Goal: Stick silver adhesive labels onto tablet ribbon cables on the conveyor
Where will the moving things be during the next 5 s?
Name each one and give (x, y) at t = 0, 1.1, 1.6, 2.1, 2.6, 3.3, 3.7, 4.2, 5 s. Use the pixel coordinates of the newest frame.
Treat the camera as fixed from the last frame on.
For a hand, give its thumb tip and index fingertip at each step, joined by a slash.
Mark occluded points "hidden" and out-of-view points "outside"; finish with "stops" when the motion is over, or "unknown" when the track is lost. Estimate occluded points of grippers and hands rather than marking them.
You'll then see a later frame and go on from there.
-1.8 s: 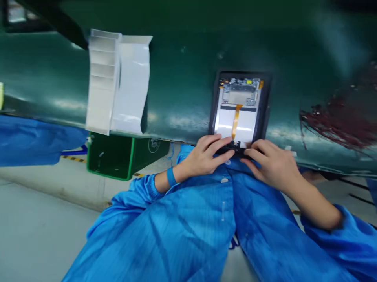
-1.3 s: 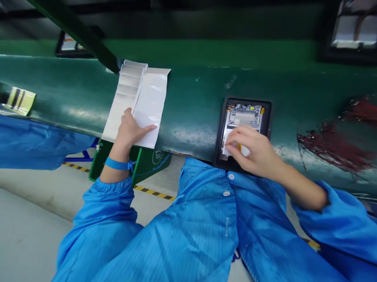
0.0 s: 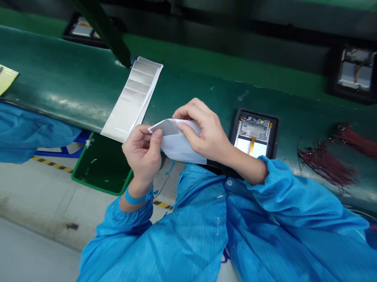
white label backing sheet: (178, 143) (184, 145) (168, 129) (199, 107) stops
silver adhesive label: (170, 128) (175, 126) (182, 113) (251, 152) (243, 166) (242, 167) (240, 167) stops
silver adhesive label: hidden hidden (155, 102) hidden hidden hidden hidden hidden (148, 87)
left hand: (162, 129)/(158, 137) (183, 133)/(168, 130) (163, 109)/(151, 100) (207, 147)/(206, 138) (230, 173)/(244, 167) (230, 171)/(244, 165) (228, 171)/(243, 165) (227, 172)/(242, 165) (233, 133)/(233, 131)
right hand: (177, 122)/(173, 124) (180, 119)/(182, 124) (191, 109)/(189, 115) (257, 150)/(264, 153) (250, 169)/(253, 171) (250, 170)/(251, 170) (249, 170)/(247, 168) (254, 168)/(249, 166) (248, 179)/(246, 173)

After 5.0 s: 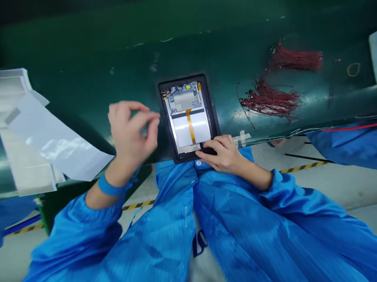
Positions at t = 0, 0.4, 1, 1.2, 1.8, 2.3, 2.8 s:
left hand: (158, 123)/(158, 118) (171, 89)/(161, 95) (168, 96)/(161, 90) (161, 86)/(153, 87) (158, 92)/(161, 92) (159, 89)/(157, 90) (101, 76)/(100, 77)

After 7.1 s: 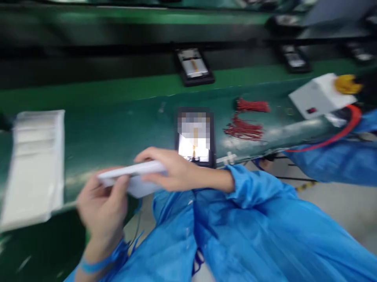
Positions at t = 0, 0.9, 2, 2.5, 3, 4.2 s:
white label backing sheet: (137, 177) (150, 180) (114, 167) (84, 171) stops
silver adhesive label: (109, 181) (141, 172) (156, 154) (205, 156) (200, 164) (197, 163)
left hand: (128, 179)/(119, 174) (152, 178)/(142, 173) (105, 160)/(66, 146) (170, 171)/(165, 158) (194, 175)/(186, 169) (192, 163)/(189, 171)
right hand: (134, 180)/(132, 168) (150, 169)/(151, 174) (163, 154)/(165, 159) (208, 152)/(213, 154) (202, 162)/(205, 163) (202, 163)/(202, 163)

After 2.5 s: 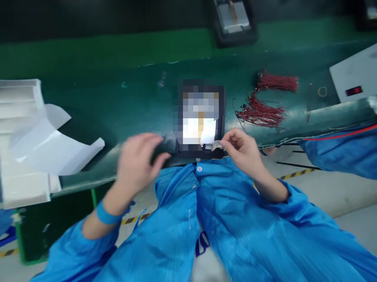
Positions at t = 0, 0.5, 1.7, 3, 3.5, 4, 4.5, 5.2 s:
silver adhesive label: (216, 145) (208, 152) (204, 151) (208, 149) (214, 148) (212, 150) (208, 150) (206, 150)
left hand: (175, 157)/(169, 143) (201, 164)/(192, 157) (199, 150)/(195, 158) (199, 163)/(212, 159) (215, 145)/(209, 149) (213, 147)/(213, 147) (202, 152)/(203, 147) (204, 161)/(213, 155)
right hand: (220, 140)/(226, 143) (211, 151)/(214, 152) (210, 151)/(210, 151) (224, 107)/(228, 111) (216, 146)/(221, 147) (217, 149)/(220, 152) (222, 151)/(221, 155) (217, 153)/(217, 157)

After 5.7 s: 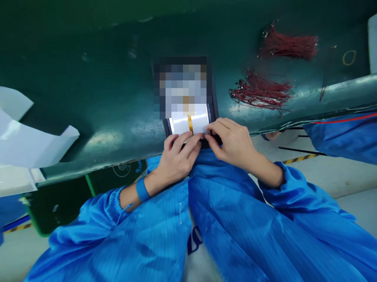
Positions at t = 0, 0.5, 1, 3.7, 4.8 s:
open tablet in black tray: (188, 103) (188, 103) (188, 103) (190, 105) outside
left hand: (193, 149)/(203, 146) (158, 77)/(151, 74) (171, 77)/(156, 72) unknown
right hand: (207, 136)/(206, 135) (208, 134)/(205, 134) (209, 134)/(205, 135) (211, 143)/(208, 141) outside

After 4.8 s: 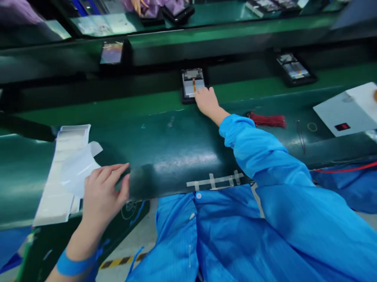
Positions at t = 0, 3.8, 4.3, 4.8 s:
open tablet in black tray: (194, 84) (230, 74) stops
open tablet on taped black pad: hidden (119, 159) (194, 143) (201, 144)
left hand: (130, 174)/(130, 165) (84, 158)/(89, 149) (194, 126)/(193, 114) (234, 178)/(237, 170)
right hand: (200, 96)/(196, 97) (199, 144)/(191, 145) (270, 162)/(263, 160) (234, 144)/(232, 145)

